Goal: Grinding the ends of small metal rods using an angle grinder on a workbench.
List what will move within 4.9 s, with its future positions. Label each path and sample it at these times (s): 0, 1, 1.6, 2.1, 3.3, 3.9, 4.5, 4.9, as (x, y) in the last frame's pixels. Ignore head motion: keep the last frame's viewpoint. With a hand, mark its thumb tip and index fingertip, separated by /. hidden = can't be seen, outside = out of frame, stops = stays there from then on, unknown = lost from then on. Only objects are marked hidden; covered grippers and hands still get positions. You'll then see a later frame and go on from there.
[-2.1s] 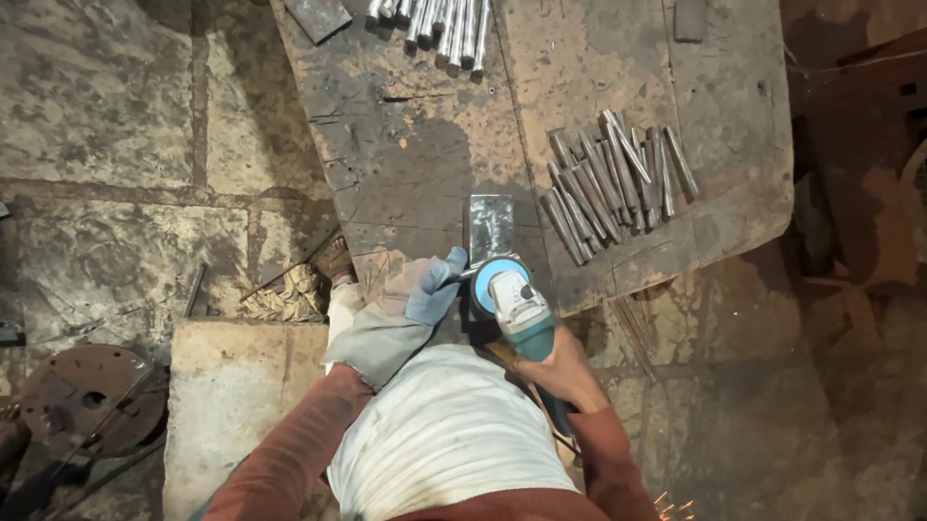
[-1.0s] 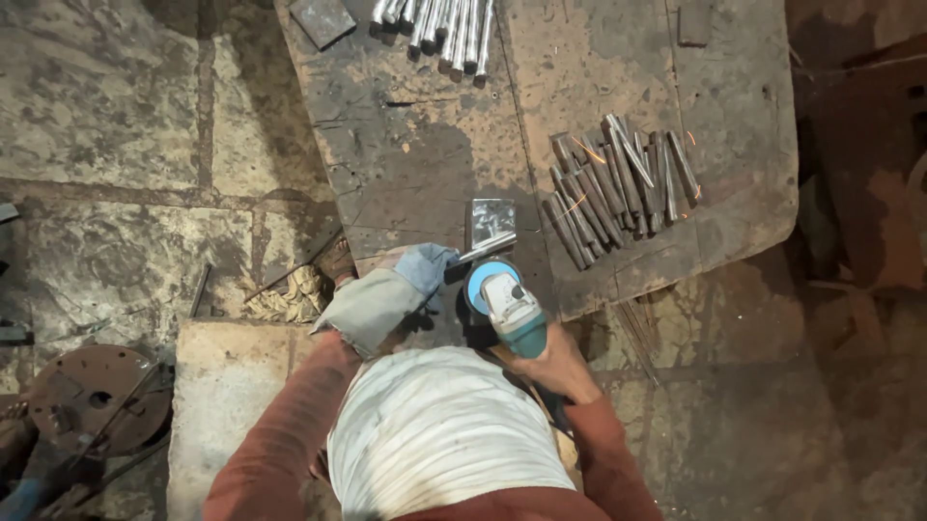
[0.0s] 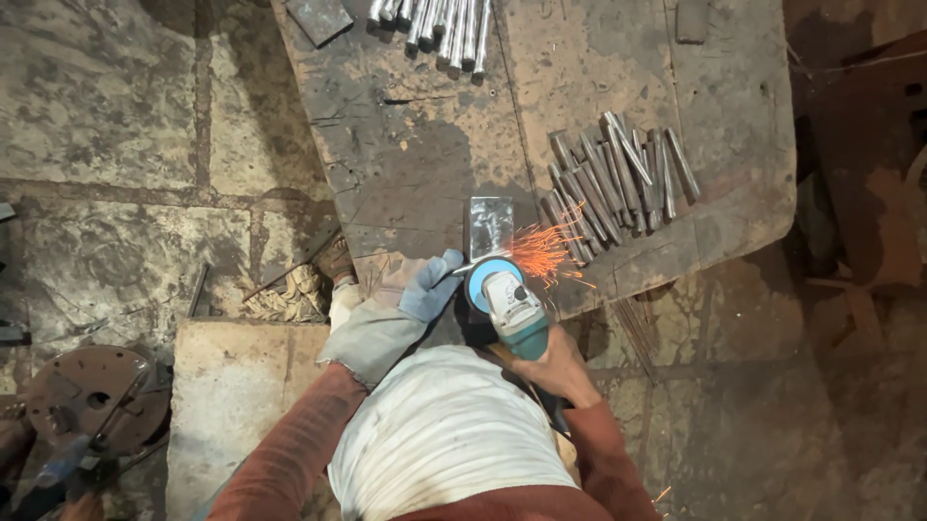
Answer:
teal angle grinder with blue disc: (520, 318) (525, 315) (520, 304) (531, 323) (525, 317) (524, 306) (530, 311) (524, 300)
small metal rod: (477, 263) (471, 266) (469, 250) (465, 256) stops
right hand: (513, 361)/(516, 329) (514, 355)/(526, 320) (515, 345)/(527, 304) (517, 366)/(526, 328) (517, 359)/(529, 323) (517, 350)/(525, 315) (521, 351)/(528, 321) (516, 343)/(523, 323)

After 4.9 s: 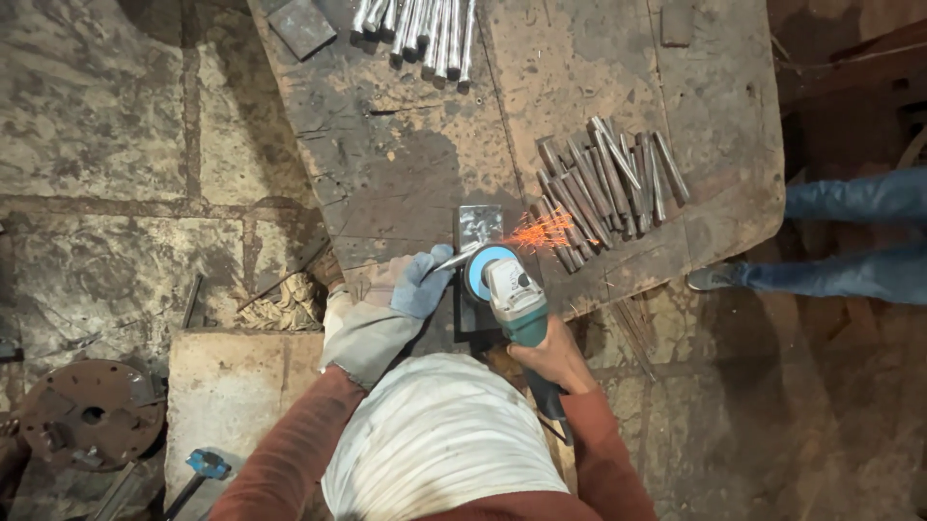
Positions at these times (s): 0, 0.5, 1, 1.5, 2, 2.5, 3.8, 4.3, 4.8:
teal angle grinder with blue disc: (520, 305) (523, 302) (521, 304) (520, 293) (521, 297) (520, 291) (544, 313) stops
small metal rod: (455, 259) (460, 248) (455, 261) (458, 247) (449, 250) (456, 245) (389, 254) (360, 275) (451, 266)
left hand: (449, 267)/(446, 267) (444, 253)/(449, 258) (449, 262)/(441, 269) (434, 260)/(436, 269) (445, 262)/(438, 257) (435, 249)/(440, 263) (423, 265)/(413, 243) (379, 276)/(367, 262) (421, 272)/(430, 277)
right hand: (513, 348)/(519, 329) (516, 343)/(526, 322) (513, 349)/(520, 330) (511, 336)/(517, 320) (512, 341)/(520, 324) (510, 333)/(517, 317) (528, 350)/(537, 327) stops

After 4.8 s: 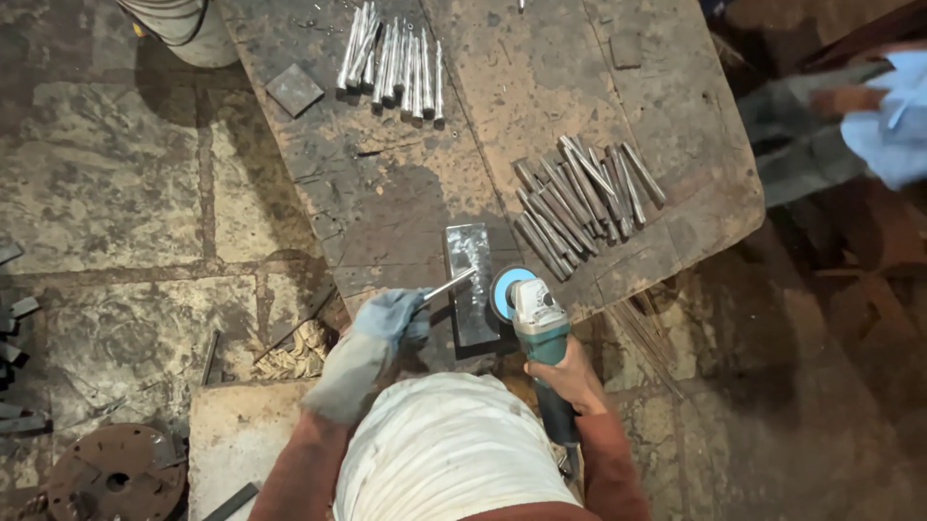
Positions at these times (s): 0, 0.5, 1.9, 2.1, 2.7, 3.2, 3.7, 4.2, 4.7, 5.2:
teal angle grinder with blue disc: (542, 329) (544, 323) (546, 279) (534, 285) (525, 284) (523, 284) (534, 281) (543, 287) (533, 282) (536, 278)
small metal rod: (448, 285) (464, 289) (472, 289) (467, 294) stops
left hand: (419, 294)/(428, 298) (449, 298)/(449, 293) (451, 293)/(458, 305) (452, 295)/(459, 312) (454, 302)/(459, 299) (459, 305)/(461, 303) (459, 305)/(456, 303) (452, 303)/(455, 298) (450, 298)/(455, 304) (451, 310)/(449, 318)
right hand: (530, 366)/(538, 342) (534, 365)/(541, 349) (542, 320)/(550, 309) (534, 322)/(541, 302) (528, 320)/(539, 300) (525, 323)/(530, 301) (532, 320)/(547, 297) (537, 326)/(545, 315) (530, 322)/(544, 292) (530, 318)/(545, 291)

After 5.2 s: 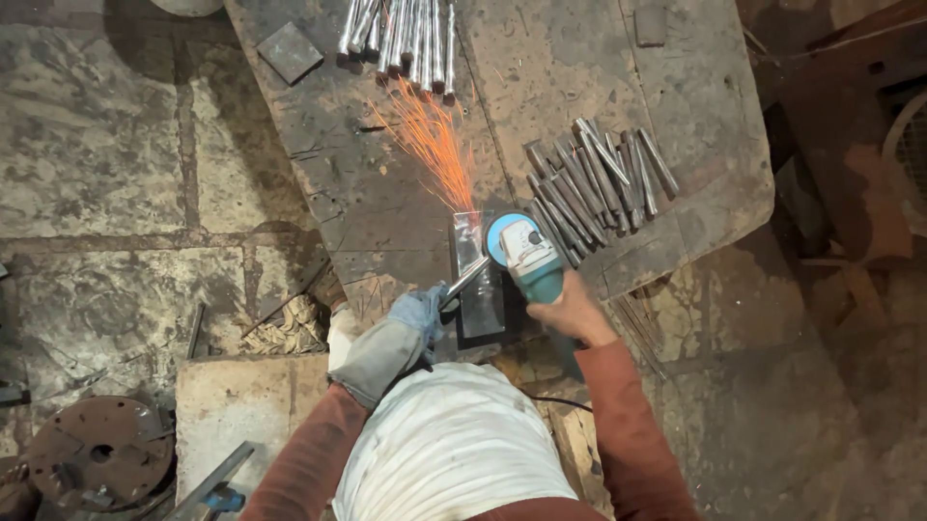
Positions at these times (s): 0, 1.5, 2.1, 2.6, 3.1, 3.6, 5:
teal angle grinder with blue disc: (537, 266) (540, 280) (514, 294) (556, 273) (535, 275) (527, 272) (514, 279)
left hand: (446, 294)/(443, 302) (448, 284)/(449, 301) (454, 293)/(451, 290) (438, 281)/(448, 314) stops
right hand: (530, 308)/(545, 280) (532, 323)/(540, 312) (516, 335)/(536, 311) (547, 315)/(554, 307) (533, 316)/(540, 296) (528, 312)/(538, 287) (521, 317)/(531, 284)

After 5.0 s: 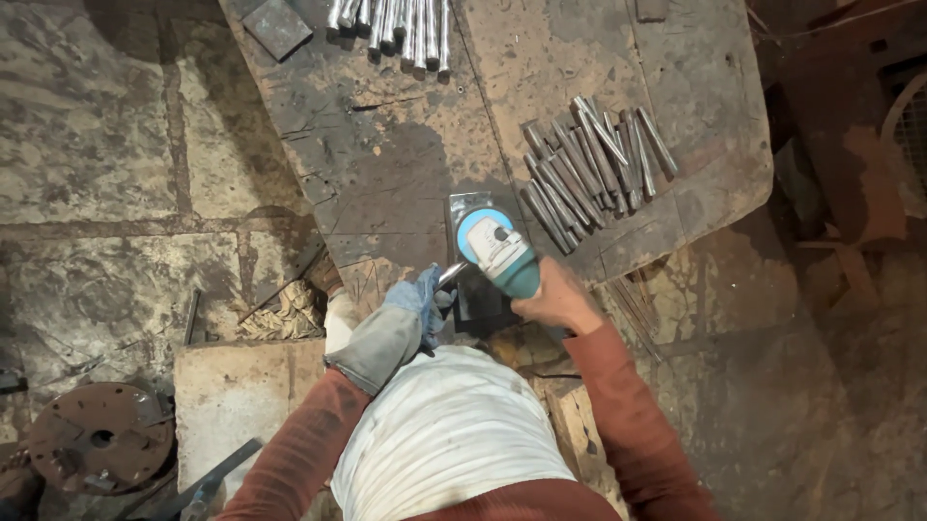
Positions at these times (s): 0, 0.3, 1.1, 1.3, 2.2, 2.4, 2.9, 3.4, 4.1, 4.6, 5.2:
teal angle grinder with blue disc: (510, 263) (519, 253) (548, 299) (534, 321) (510, 312) (508, 313) (525, 322) (517, 315) (514, 309) (527, 319) (517, 307)
left hand: (437, 266)/(445, 301) (437, 266)/(442, 301) (430, 278)/(435, 285) (431, 278)/(433, 292) (435, 275)/(437, 276) (427, 269)/(431, 275) (440, 269)/(434, 271) (440, 287)/(442, 276) (429, 263)/(437, 273) (445, 267)/(436, 276) (441, 275)/(438, 277)
right hand: (517, 302)/(527, 268) (519, 294)/(531, 264) (536, 338)/(549, 310) (523, 362)/(529, 329) (507, 357)/(514, 318) (505, 357)/(510, 312) (520, 366)/(523, 335) (511, 359)/(516, 327) (506, 353)/(510, 321) (519, 362)/(522, 336) (509, 350)/(514, 321)

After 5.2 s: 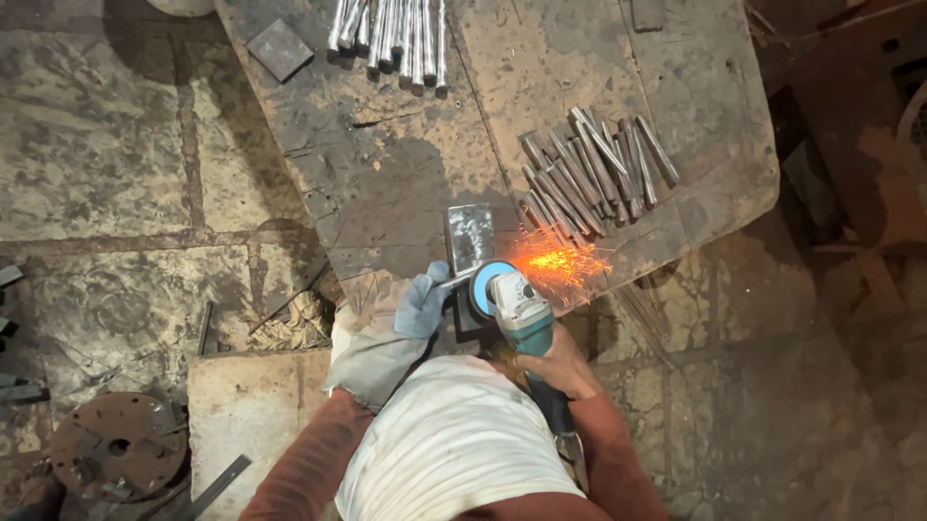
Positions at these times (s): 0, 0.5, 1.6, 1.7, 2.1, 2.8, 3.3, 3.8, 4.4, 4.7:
small metal rod: (459, 278) (464, 275) (460, 276) (466, 269) (465, 276) (458, 266) (456, 282) (453, 286) (448, 277) (433, 202)
left hand: (450, 287)/(447, 289) (444, 273)/(443, 290) (446, 286)/(444, 288) (444, 283)/(444, 283) (451, 288)/(442, 289) (434, 274)/(436, 275) (443, 292)/(435, 294) (444, 295)/(433, 301) (418, 261)/(428, 282) (410, 202)/(422, 218)

